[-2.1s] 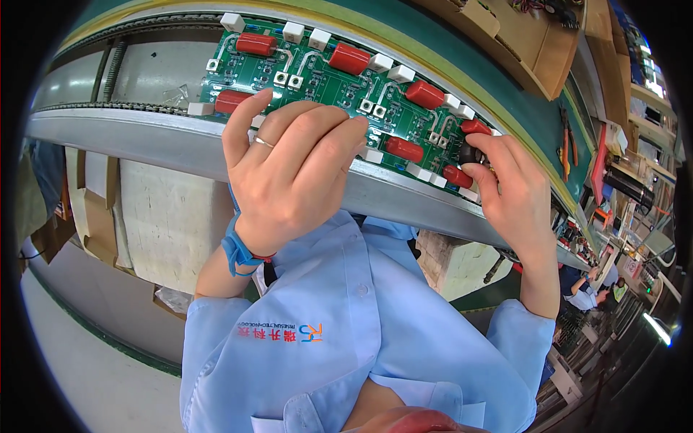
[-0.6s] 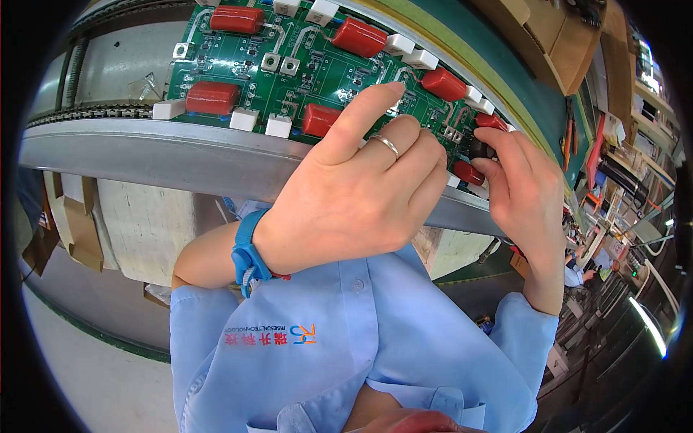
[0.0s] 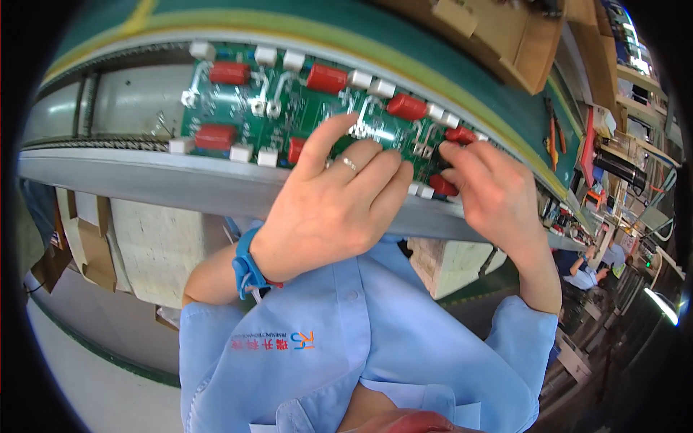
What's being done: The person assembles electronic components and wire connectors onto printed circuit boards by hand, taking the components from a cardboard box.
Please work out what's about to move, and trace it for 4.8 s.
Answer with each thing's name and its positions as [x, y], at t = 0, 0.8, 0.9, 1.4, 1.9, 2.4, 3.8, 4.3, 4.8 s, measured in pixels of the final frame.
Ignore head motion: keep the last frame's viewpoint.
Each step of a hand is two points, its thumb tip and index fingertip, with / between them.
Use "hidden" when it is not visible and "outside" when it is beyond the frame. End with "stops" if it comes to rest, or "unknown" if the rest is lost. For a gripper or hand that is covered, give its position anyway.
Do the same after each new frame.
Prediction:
black round component with colored wires: [447, 159] [484, 186] stops
black round component with colored wires: hidden [574, 1] [557, 30] [411, 272] [452, 188] [435, 153] [438, 151] [456, 157] [459, 160]
green circuit board with red capacitors: [422, 149] [445, 164] stops
left hand: [379, 190]/[398, 168] [396, 198]/[424, 191] [401, 203]/[427, 183] [390, 269]/[397, 236] [352, 201]/[362, 186] [316, 166]/[328, 155] [318, 165]/[331, 154] [323, 167]/[330, 154] [328, 164]/[341, 158]
right hand: [455, 176]/[449, 149] outside [559, 61]/[563, 44] [432, 258]/[437, 252] [443, 207]/[452, 180] [437, 166]/[440, 141] [443, 163]/[444, 138] [461, 171]/[460, 142] [462, 172]/[462, 144]

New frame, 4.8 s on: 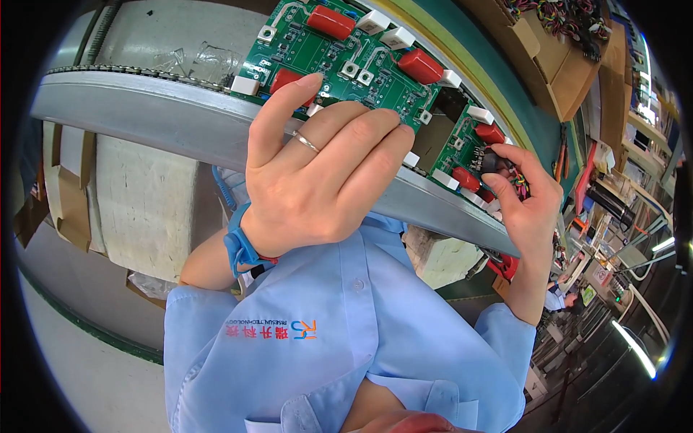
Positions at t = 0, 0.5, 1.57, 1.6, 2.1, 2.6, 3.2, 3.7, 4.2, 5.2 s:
black round component with colored wires: hidden hidden hidden hidden hidden outside [481, 213] [502, 239] [518, 216] [484, 160]
green circuit board with red capacitors: [357, 74] [357, 74] [361, 76] [362, 77] [401, 105] [452, 127] [465, 152] [465, 152] [465, 152] [466, 147]
left hand: [376, 139]/[399, 135] [376, 138]/[399, 132] [376, 143]/[397, 139] [375, 144]/[397, 140] [415, 185]/[438, 173] [457, 194]/[459, 187] [489, 226]/[502, 188] [511, 211]/[497, 189] [453, 228]/[463, 200] [412, 169]/[434, 157]
right hand: [489, 176]/[496, 149] [476, 172]/[484, 145] [476, 163]/[490, 148] [475, 164]/[490, 150] outside outside [503, 216]/[506, 207] [503, 237]/[522, 214] [503, 224]/[530, 211] [479, 171]/[492, 149]

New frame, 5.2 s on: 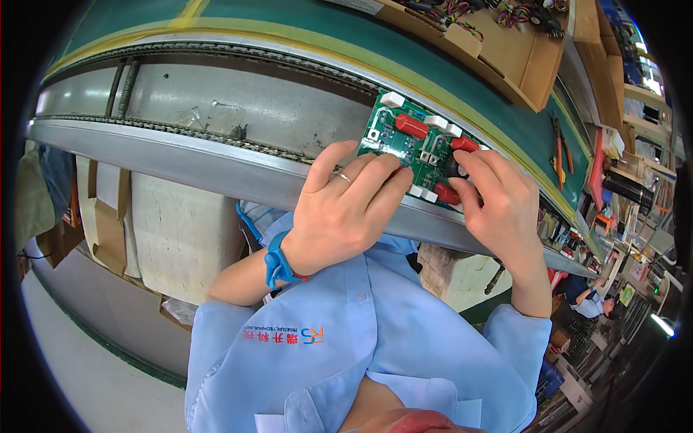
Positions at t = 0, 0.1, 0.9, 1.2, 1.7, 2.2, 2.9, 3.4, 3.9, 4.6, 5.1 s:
black round component with colored wires: [457, 168] [458, 168] [474, 171] [474, 172] [463, 170] [453, 172] [484, 190] stops
black round component with colored wires: hidden hidden hidden hidden hidden hidden hidden [533, 4] [537, 37] [525, 104] [516, 91]
green circuit board with red capacitors: [429, 158] [430, 158] [429, 157] [430, 159] [432, 158] [433, 161] [437, 166] [466, 171] stops
left hand: [385, 186]/[400, 173] [386, 185]/[401, 175] [391, 184]/[403, 173] [392, 188]/[404, 174] [392, 186]/[406, 173] [392, 187]/[405, 175] [397, 191]/[416, 186] [421, 196]/[443, 189] [491, 128]/[504, 107] [524, 73]/[531, 78] [500, 121]/[512, 78]
right hand: [457, 180]/[462, 155] [459, 181]/[463, 158] [476, 183]/[479, 159] [477, 182]/[478, 159] [465, 184]/[467, 159] [457, 186]/[457, 158] [493, 31]/[487, 13] [527, 2]/outside [561, 34]/[555, 26] [535, 122]/[549, 87] [536, 116]/[534, 103]

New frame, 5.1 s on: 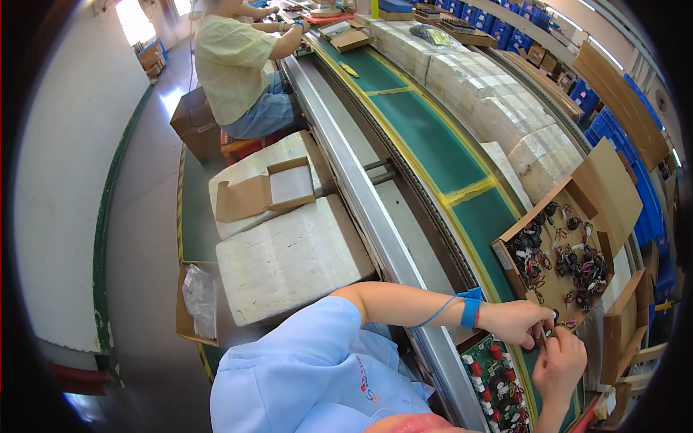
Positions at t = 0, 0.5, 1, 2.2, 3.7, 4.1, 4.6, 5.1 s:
black round component with colored wires: [545, 334] [540, 350] [500, 376] [488, 366] hidden hidden hidden hidden
green circuit board with red capacitors: [494, 379] [494, 379] [494, 379] [491, 378] [513, 432] hidden hidden hidden
left hand: [529, 347]/[546, 329] [537, 349]/[560, 322] [458, 370]/[475, 369] [448, 379]/[461, 378] [470, 337]/[476, 337] [476, 343]/[482, 343] [503, 340]/[508, 340] [512, 362]/[515, 360]
right hand: [548, 350]/[551, 343] [534, 358]/[551, 343] [491, 385]/[507, 371] [482, 375]/[494, 360] [487, 422]/[496, 407] outside outside [552, 415]/[557, 409]

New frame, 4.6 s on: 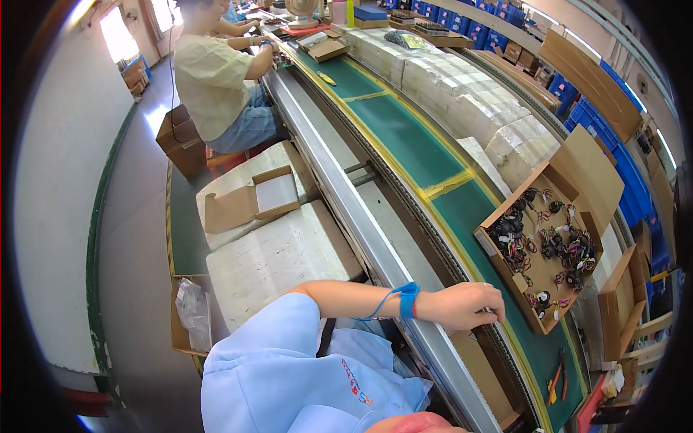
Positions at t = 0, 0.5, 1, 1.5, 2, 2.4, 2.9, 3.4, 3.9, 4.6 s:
left hand: [493, 322]/[497, 322] [506, 345]/[510, 342] [488, 349]/[492, 348] [491, 345]/[494, 346] [490, 344]/[493, 345] [496, 343]/[501, 343] [499, 338]/[505, 340] stops
right hand: outside [558, 394]/[563, 387] [537, 313]/[542, 300] stops

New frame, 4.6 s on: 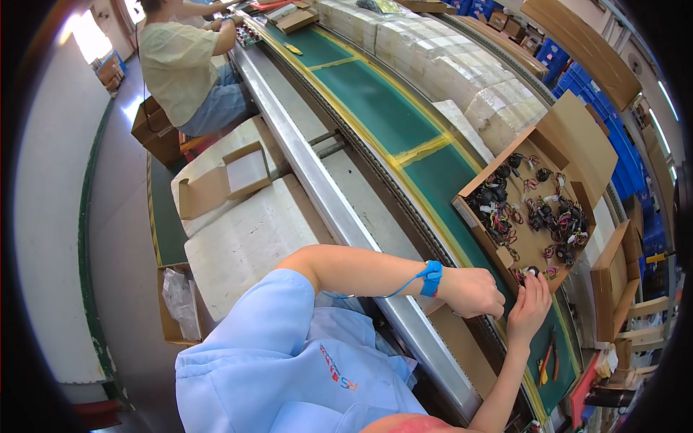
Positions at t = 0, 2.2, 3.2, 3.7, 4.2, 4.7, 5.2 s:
left hand: [483, 315]/[489, 316] [486, 313]/[490, 312] [484, 311]/[491, 312] [484, 312]/[491, 313] [485, 313]/[490, 314] [478, 329]/[482, 328] [341, 127]/[351, 119]

